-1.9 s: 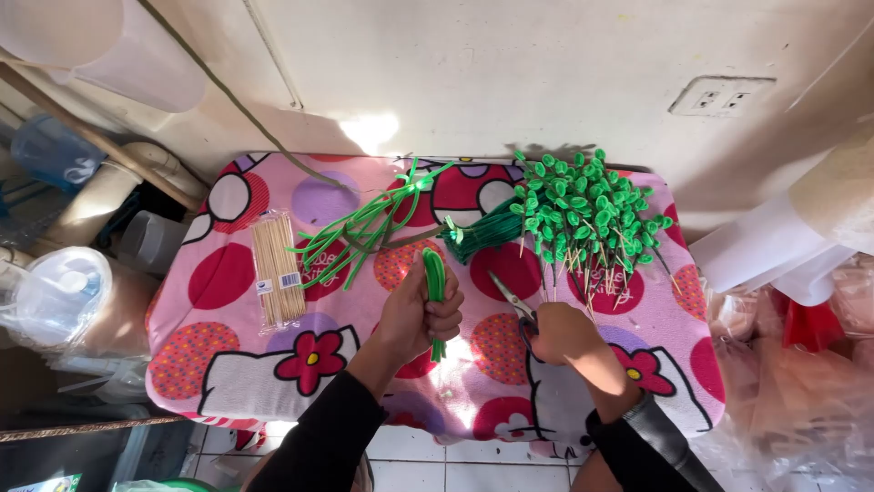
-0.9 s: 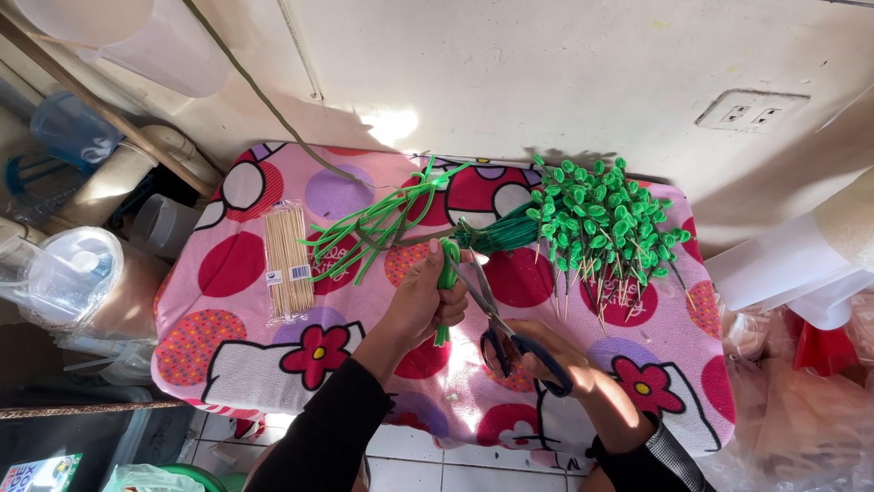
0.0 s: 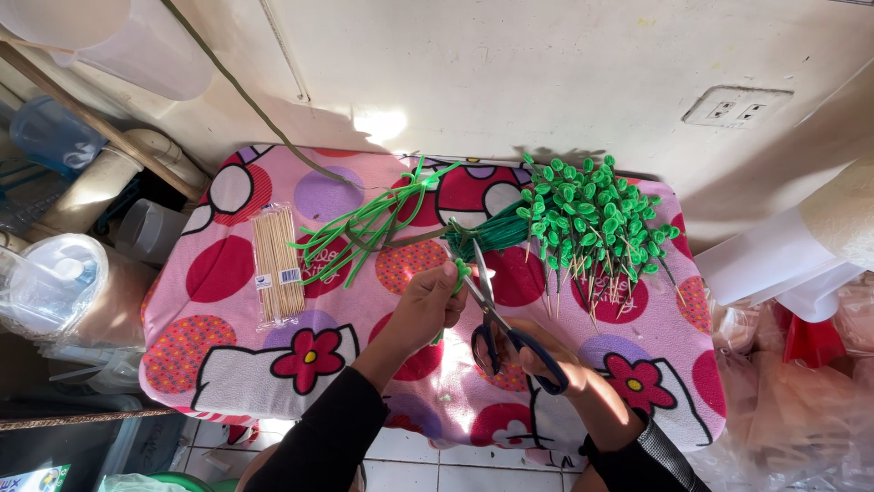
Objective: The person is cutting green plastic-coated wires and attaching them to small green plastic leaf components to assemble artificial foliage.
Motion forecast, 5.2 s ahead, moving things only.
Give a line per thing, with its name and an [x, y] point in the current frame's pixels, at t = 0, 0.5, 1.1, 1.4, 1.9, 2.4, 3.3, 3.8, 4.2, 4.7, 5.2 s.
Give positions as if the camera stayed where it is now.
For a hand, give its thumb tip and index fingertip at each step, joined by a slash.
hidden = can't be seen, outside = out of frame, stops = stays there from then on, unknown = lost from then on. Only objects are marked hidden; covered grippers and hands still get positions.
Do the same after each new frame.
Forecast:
dark-handled scissors: [490, 313] [507, 322] [516, 339] [519, 334] [524, 342] [514, 343] [523, 306] [531, 294] stops
small bunch of green pipe cleaners: [457, 279] [493, 302] [493, 313] [492, 307] [497, 323] [495, 326] [450, 302] [419, 327] [428, 323] [436, 319] [420, 298]
green pipe cleaner piece: hidden hidden hidden hidden hidden hidden hidden hidden hidden [474, 324] [480, 293]
left hand: [451, 261]/[464, 301] [487, 301]/[490, 326] [489, 316]/[494, 343] [486, 308]/[493, 335] [490, 336]/[487, 346] [489, 339]/[485, 349] [465, 305]/[451, 311] [447, 335]/[443, 329] [458, 329]/[460, 328] [466, 328]/[467, 329] [452, 311]/[458, 280]
right hand: [508, 352]/[482, 361] [559, 410]/[487, 330] [554, 433]/[485, 331] [530, 412]/[479, 340] [525, 392]/[491, 375] [516, 395]/[487, 382] [523, 331]/[542, 319] [500, 448]/[447, 422] [474, 342]/[472, 327] [483, 326]/[482, 321] [518, 301]/[515, 304]

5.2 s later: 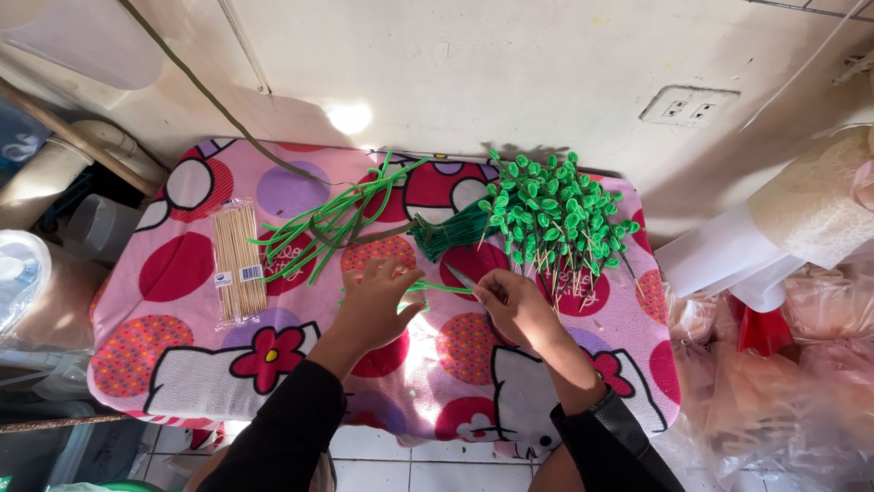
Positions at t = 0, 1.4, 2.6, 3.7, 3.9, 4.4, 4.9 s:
small bunch of green pipe cleaners: [382, 294] [362, 296] stops
green pipe cleaner piece: [445, 288] [453, 295] [454, 296] [465, 283] [459, 304] [444, 314] [448, 315]
left hand: [417, 306]/[423, 276] [444, 302]/[447, 296] [452, 296]/[451, 292] [457, 286]/[457, 278] [449, 307]/[454, 297] [436, 317]/[440, 314] [442, 318]/[450, 316]
right hand: [482, 296]/[479, 299] [466, 296]/[464, 299] [465, 295]/[459, 301] [473, 286]/[471, 289] [475, 309]/[473, 311] [458, 320]/[454, 320] [455, 313]/[451, 316]

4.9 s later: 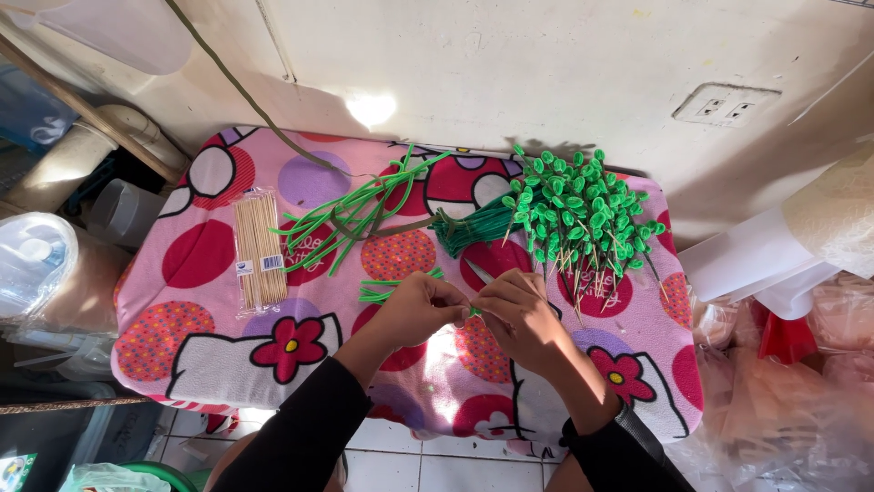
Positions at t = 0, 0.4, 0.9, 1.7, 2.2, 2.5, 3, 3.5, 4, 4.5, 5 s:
green pipe cleaner piece: [472, 312] [483, 312] [483, 317] [495, 289] [493, 284] [486, 300] [487, 288] [506, 275] [496, 282] [499, 280] [485, 294]
left hand: [465, 315]/[473, 313] [475, 315]/[480, 312] [475, 301]/[482, 301] [476, 303]/[475, 284] [479, 296]/[480, 291] [467, 312]/[473, 316] [478, 307]/[482, 309] [482, 292]/[479, 282] [496, 288]/[496, 275] [491, 284]/[490, 278] [477, 294]/[471, 297]
right hand: [480, 310]/[476, 313] [483, 292]/[479, 313] [486, 308]/[478, 317] [488, 301]/[487, 306] [485, 301]/[485, 301] [477, 314]/[482, 321] [477, 301]/[483, 309] [501, 279]/[507, 285] [493, 287]/[498, 304] [490, 286]/[497, 293] [486, 296]/[483, 291]

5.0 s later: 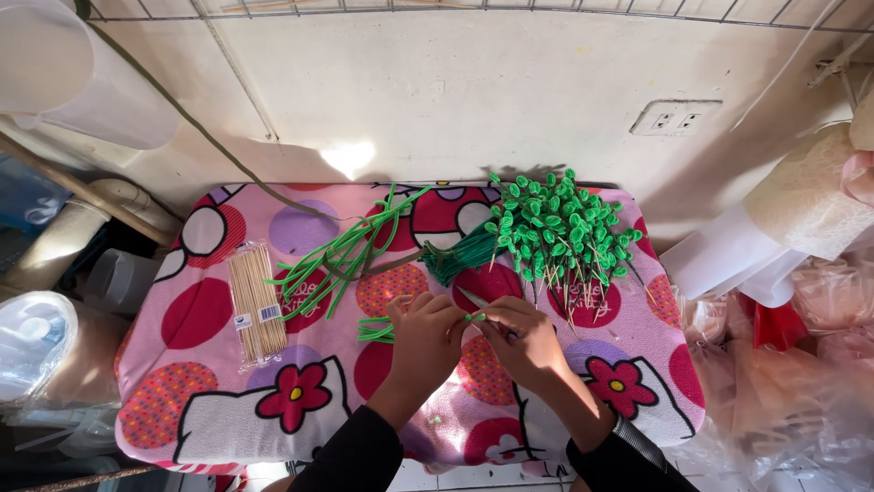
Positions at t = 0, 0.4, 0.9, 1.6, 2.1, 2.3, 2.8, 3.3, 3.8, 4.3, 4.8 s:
green pipe cleaner piece: [477, 318] [479, 319] [469, 320] [469, 336] [459, 328] [455, 332] [463, 323] [464, 344] [477, 361] stops
left hand: [469, 319]/[464, 323] [467, 328]/[466, 327] [466, 328]/[471, 326] [466, 349]/[474, 343] [449, 332]/[456, 328] [449, 337]/[456, 333] [457, 327]/[466, 324] [458, 346]/[458, 348] [416, 334]/[424, 334] stops
right hand: [477, 321]/[474, 316] [477, 323]/[474, 323] [482, 313]/[476, 311] [477, 332]/[471, 338] [482, 324]/[476, 308] [471, 334]/[464, 330] [477, 324]/[477, 336] [474, 349]/[481, 360] [486, 348]/[492, 340] [439, 348]/[442, 348] [456, 334]/[454, 332]

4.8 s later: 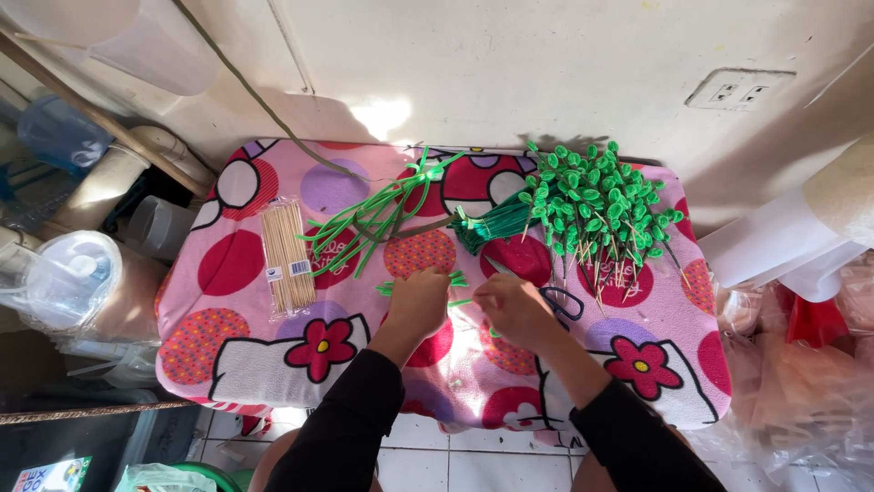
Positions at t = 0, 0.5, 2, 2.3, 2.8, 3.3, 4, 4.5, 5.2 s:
green pipe cleaner piece: [459, 303] [476, 312] [492, 275] [494, 268] [517, 300] [521, 286] [495, 290] stops
left hand: [437, 301]/[445, 296] [491, 301]/[492, 291] [486, 276]/[492, 276] [489, 269]/[490, 267] [485, 304]/[479, 315] [474, 266]/[469, 289] [488, 291]/[491, 289] [486, 298]/[488, 298] [493, 294]/[496, 292]
right hand: [480, 304]/[478, 302] [491, 282]/[485, 279] [501, 277]/[497, 275] [499, 272]/[497, 271] [496, 300]/[490, 303] [527, 294]/[520, 291] [510, 291]/[504, 292] [507, 293]/[504, 292] [500, 297]/[489, 292]

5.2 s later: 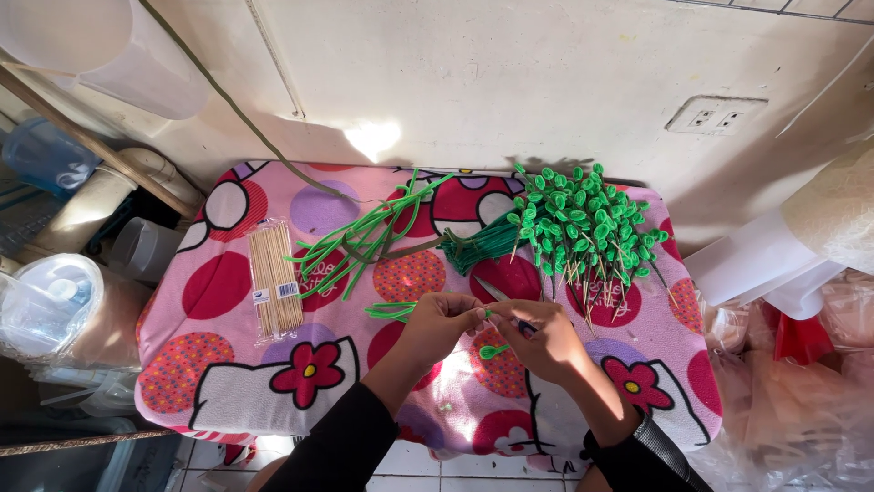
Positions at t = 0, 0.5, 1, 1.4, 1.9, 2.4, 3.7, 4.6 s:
green pipe cleaner piece: [489, 314] [486, 334] [506, 296] [503, 296] [486, 329] [503, 289] [489, 316] [496, 301]
left hand: [485, 315]/[488, 313] [478, 316]/[482, 318] [484, 314]/[487, 307] [493, 306]/[491, 298] [465, 343]/[474, 350] [497, 304]/[488, 283] [479, 331]/[482, 326] [493, 317]/[487, 304]
right hand: [492, 318]/[481, 314] [488, 328]/[485, 311] [491, 310]/[491, 321] [491, 303]/[492, 301] [488, 338]/[491, 337] [497, 295]/[495, 301] [488, 326]/[499, 334] [491, 310]/[488, 319]

